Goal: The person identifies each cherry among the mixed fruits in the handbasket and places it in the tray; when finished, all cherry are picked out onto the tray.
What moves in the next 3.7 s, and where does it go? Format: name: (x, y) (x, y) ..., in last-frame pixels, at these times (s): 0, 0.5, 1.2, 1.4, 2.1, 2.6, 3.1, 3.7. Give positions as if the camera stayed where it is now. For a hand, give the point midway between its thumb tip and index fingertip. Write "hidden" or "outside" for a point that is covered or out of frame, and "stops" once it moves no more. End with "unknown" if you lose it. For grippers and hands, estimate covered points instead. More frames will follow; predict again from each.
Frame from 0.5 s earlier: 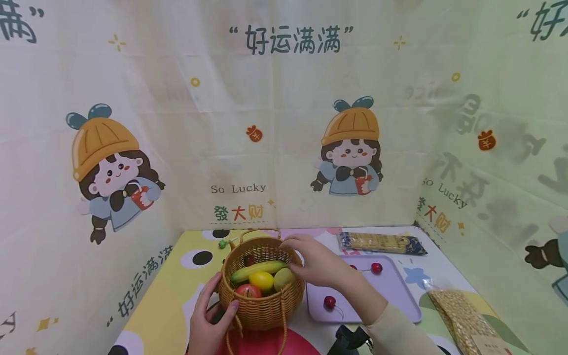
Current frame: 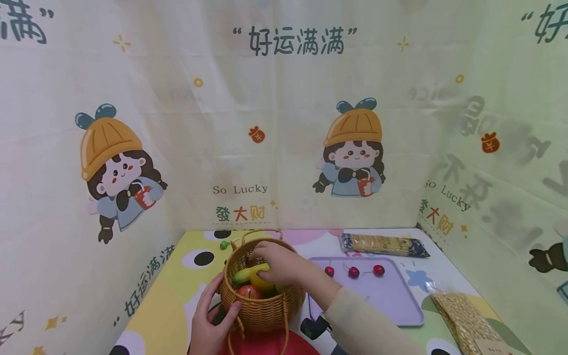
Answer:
dark red cherry: hidden hidden hidden hidden (267, 266) (290, 267) (331, 269) (377, 287)
right hand: (251, 272) (242, 274) (247, 274) (250, 275) (260, 276) (285, 276) (328, 277) (374, 294)

